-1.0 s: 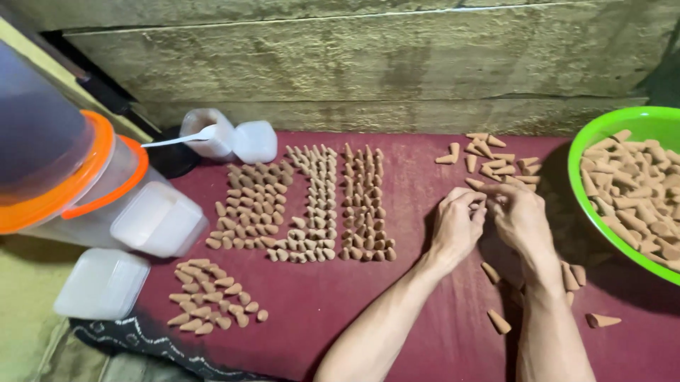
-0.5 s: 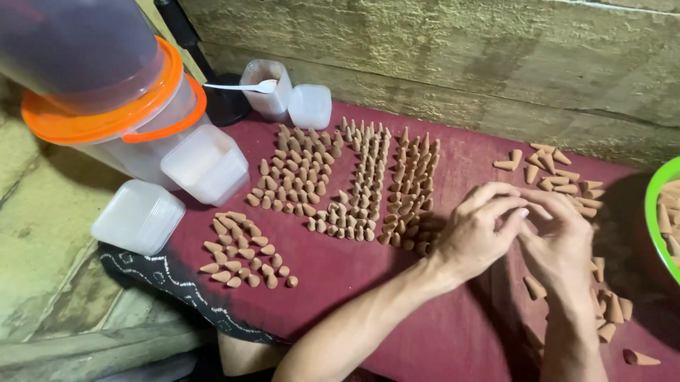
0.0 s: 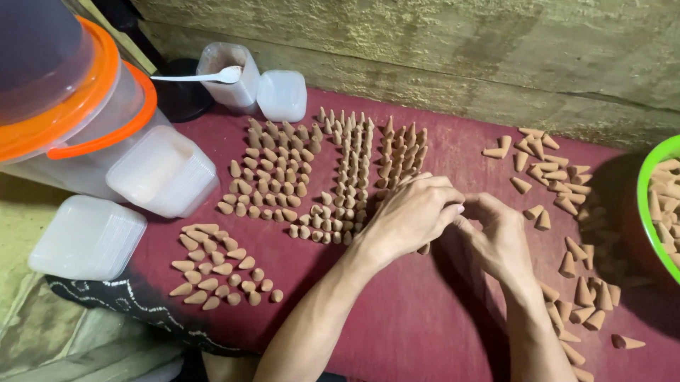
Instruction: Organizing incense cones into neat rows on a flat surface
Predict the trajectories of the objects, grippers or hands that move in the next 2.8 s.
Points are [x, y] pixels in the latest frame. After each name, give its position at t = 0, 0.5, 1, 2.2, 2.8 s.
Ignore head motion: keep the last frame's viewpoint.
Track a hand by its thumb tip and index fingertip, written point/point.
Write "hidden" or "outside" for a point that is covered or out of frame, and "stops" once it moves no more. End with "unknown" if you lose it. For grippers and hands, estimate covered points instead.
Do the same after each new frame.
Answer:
brown incense cone: [496, 208] [476, 208] [457, 208] hidden hidden
brown incense cone: hidden hidden hidden [532, 185] [555, 199]
left hand: [459, 210]/[459, 211] [435, 241]/[430, 225] [434, 216]/[445, 215] [538, 186]/[532, 180] [567, 207]/[567, 202]
right hand: [445, 214]/[448, 201] [429, 226]/[428, 222] [452, 220]/[453, 204] [545, 207]/[551, 191] [566, 205]/[571, 195]

